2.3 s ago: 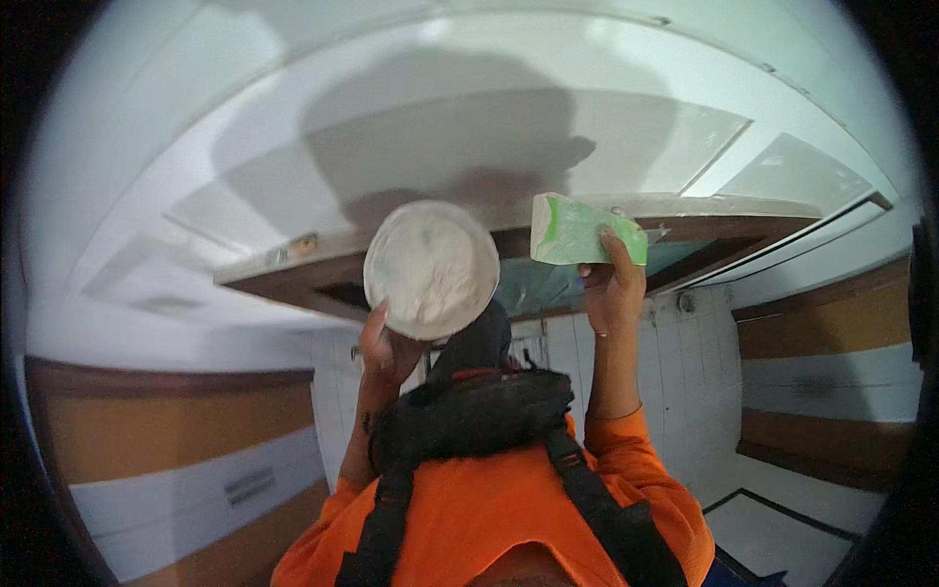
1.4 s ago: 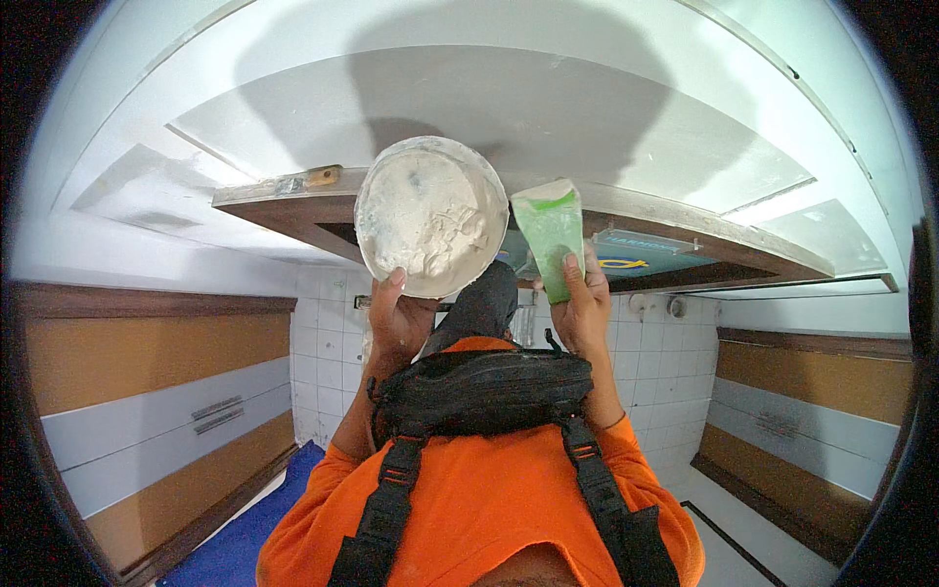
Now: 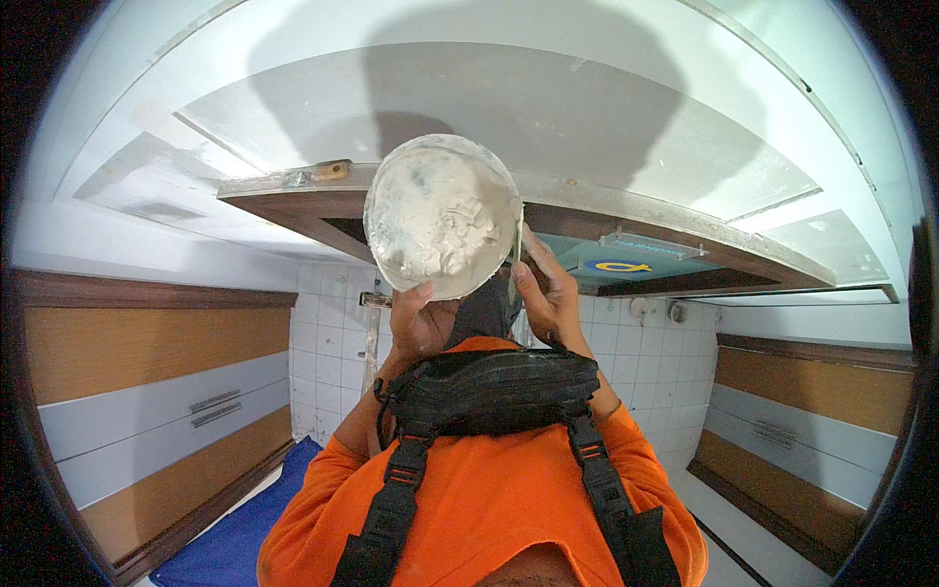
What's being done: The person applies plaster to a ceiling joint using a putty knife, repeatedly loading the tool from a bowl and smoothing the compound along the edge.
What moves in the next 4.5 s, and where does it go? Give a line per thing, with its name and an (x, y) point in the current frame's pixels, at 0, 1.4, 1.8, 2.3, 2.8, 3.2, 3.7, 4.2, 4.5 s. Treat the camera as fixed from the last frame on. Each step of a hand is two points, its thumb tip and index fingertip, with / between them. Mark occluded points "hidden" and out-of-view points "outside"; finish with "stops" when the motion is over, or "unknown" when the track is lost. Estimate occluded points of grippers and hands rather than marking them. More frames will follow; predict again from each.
clear plastic bowl of plaster: (442, 217) (457, 220) (464, 228) (469, 239) (445, 230) (435, 228) (447, 240) (447, 249) (441, 249)
green plastic putty knife: (518, 247) (590, 217) (542, 230) (520, 238) (508, 249) (523, 220) (497, 241) (475, 257) (467, 257)
left hand: (422, 287)/(424, 238) (427, 265)/(426, 229) (444, 252)/(439, 228) (455, 249)/(452, 234) (420, 240)/(428, 230) (403, 244)/(412, 229) (428, 253)/(429, 236) (423, 252)/(432, 244) (414, 248)/(428, 242)
right hand: (516, 269)/(521, 234) (610, 221)/(612, 208) (548, 227)/(550, 212) (522, 228)/(520, 213) (514, 219)/(510, 221) (533, 190)/(531, 195) (496, 229)/(499, 222) (474, 250)/(474, 245) (466, 245)/(465, 243)

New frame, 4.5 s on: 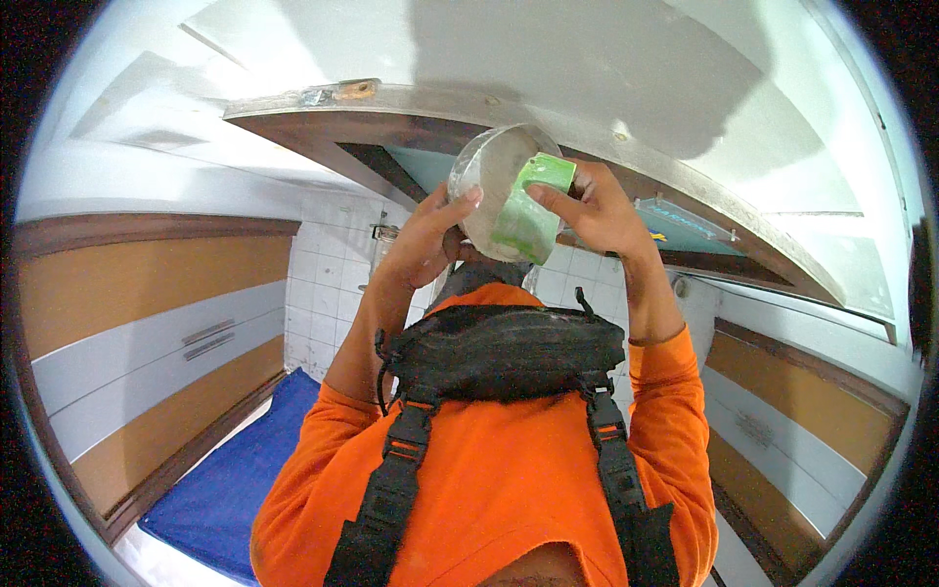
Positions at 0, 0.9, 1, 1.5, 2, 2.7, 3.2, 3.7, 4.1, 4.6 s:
clear plastic bowl of plaster: (502, 192) (482, 182) (485, 181) (490, 184) (498, 186) (494, 185) (495, 187) (494, 186) (479, 179) (500, 176)
green plastic putty knife: (533, 207) (646, 168) (721, 181) hidden hidden hidden hidden hidden hidden hidden
left hand: (475, 188)/(484, 180) (419, 188)/(461, 174) (429, 195)/(456, 171) (419, 199)/(470, 176) (433, 206)/(479, 171) (424, 198)/(468, 175) (426, 205)/(467, 178) (422, 205)/(469, 173) (404, 174)/(439, 170) (427, 177)/(464, 166)
right hand: (535, 193)/(531, 190) (667, 199)/(656, 175) (728, 215)/(712, 167) unknown

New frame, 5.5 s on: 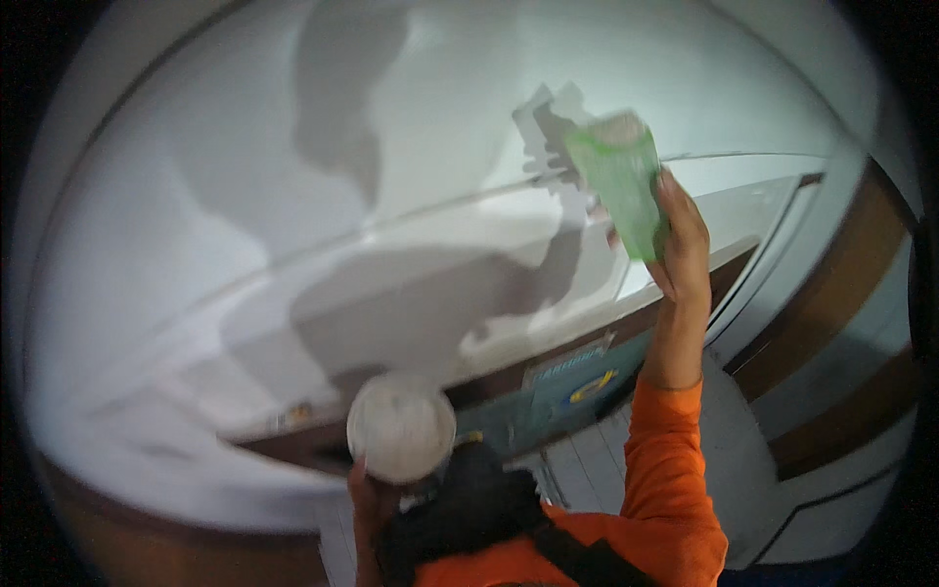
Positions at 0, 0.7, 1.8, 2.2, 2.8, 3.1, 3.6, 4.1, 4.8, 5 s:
clear plastic bowl of plaster: (401, 427) (407, 395) (408, 403) (395, 407) (383, 403) stops
green plastic putty knife: (621, 181) (452, 403) (438, 407) (434, 390) outside outside outside outside outside outside
left hand: (365, 451)/(384, 433) (400, 432)/(386, 409) (434, 446)/(405, 416) (401, 457)/(383, 431) (359, 446)/(375, 417) stops
right hand: (662, 175)/(621, 163) (466, 405)/(453, 391) (439, 402)/(434, 388) (446, 386)/(434, 375) (534, 18)/outside (519, 3)/outside outside (519, 6)/outside (542, 4)/outside (550, 5)/outside

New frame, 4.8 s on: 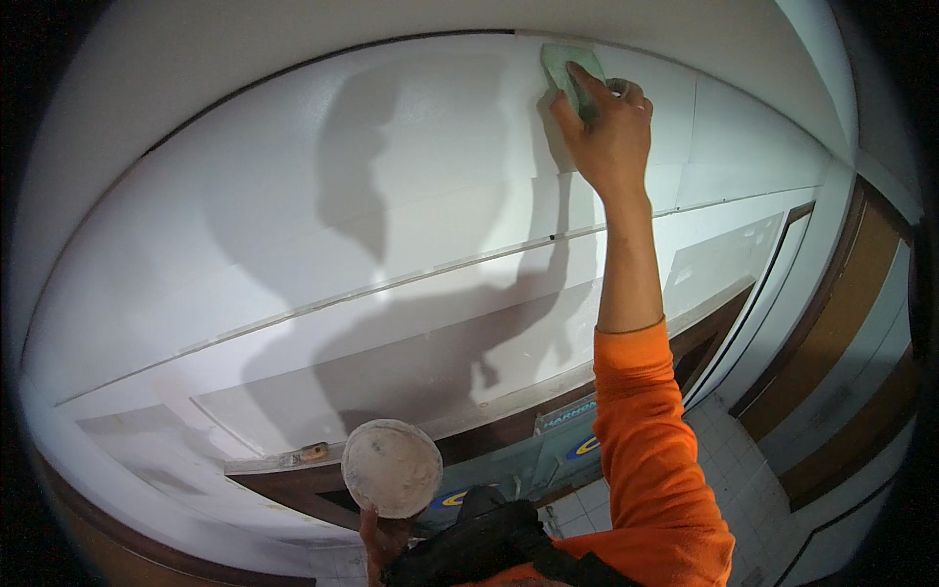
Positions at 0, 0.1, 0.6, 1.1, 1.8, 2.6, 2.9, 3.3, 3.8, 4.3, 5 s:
green plastic putty knife: (574, 76) (583, 79) (554, 80) (514, 68) (507, 125) (449, 473) (448, 471) (444, 475) (440, 457) (545, 136) (503, 67)
left hand: (370, 507)/(377, 478) (370, 504)/(378, 477) (370, 508)/(380, 479) (367, 509)/(378, 482) (374, 505)/(383, 477) (417, 508)/(385, 479) (428, 510)/(395, 480) (432, 514)/(401, 484) (400, 514)/(379, 488) (372, 511)/(365, 484) (372, 514)/(358, 485)
right hand: (557, 100)/(579, 70) (564, 102)/(585, 71) (535, 108)/(555, 70) (490, 96)/(513, 59) (513, 161)/(513, 127) (452, 453)/(444, 463) (449, 452)/(441, 463) (442, 455)/(434, 463) (455, 434)/(433, 445) (546, 155)/(550, 116) (481, 95)/(495, 57)

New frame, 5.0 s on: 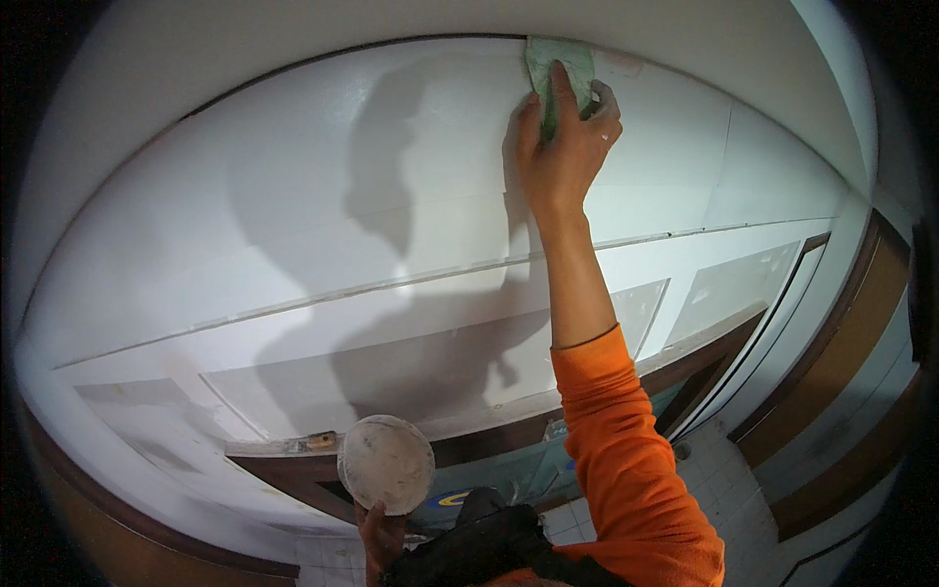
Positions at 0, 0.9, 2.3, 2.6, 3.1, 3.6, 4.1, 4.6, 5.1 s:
clear plastic bowl of plaster: (386, 465) (393, 464) (402, 466) (408, 462) (403, 460) stops
green plastic putty knife: (559, 81) (547, 87) (677, 187) (705, 126) (687, 107) (604, 90) (464, 89) (707, 117) (617, 92)
left hand: (380, 507)/(368, 477) (386, 507)/(372, 474) (380, 503)/(386, 473) (388, 500)/(389, 466) (384, 498)/(385, 467) stops
right hand: (535, 104)/(553, 69) (524, 113)/(541, 77) (694, 204)/(693, 198) (714, 137)/(721, 137) (674, 109)/(681, 100) (596, 112)/(610, 65) (474, 102)/(467, 54) (700, 119)/(707, 102) (607, 113)/(626, 66)

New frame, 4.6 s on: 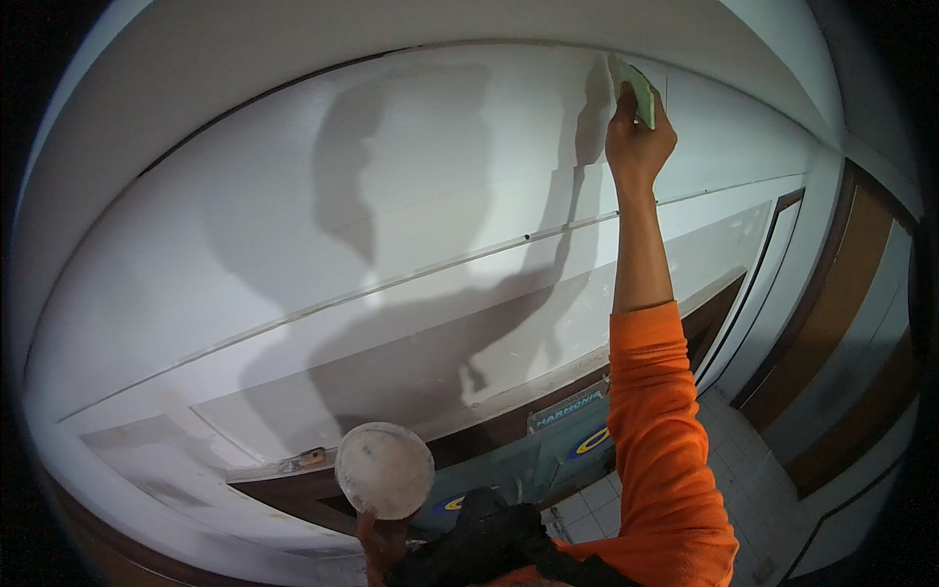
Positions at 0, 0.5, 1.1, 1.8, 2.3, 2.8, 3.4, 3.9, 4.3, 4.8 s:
green plastic putty knife: (634, 90) (530, 82) (304, 161) (458, 396) (484, 433) (439, 459) (434, 462) (429, 463) (433, 444) (426, 442)
left hand: (369, 509)/(374, 480) (366, 503)/(372, 478) (368, 508)/(369, 478) (362, 504)/(371, 480) (373, 507)/(378, 488) (407, 510)/(381, 491) (422, 510)/(391, 488) (418, 511)/(391, 493) (382, 513)/(366, 490) (377, 510)/(378, 488)
right hand: (626, 93)/(632, 74) (524, 105)/(533, 55) (334, 168)/(307, 129) (474, 385)/(468, 382) (503, 427)/(500, 416) (447, 459)/(452, 438) (445, 462)/(451, 444) (448, 455)/(448, 443) (457, 445)/(452, 438) (454, 463)/(425, 434)

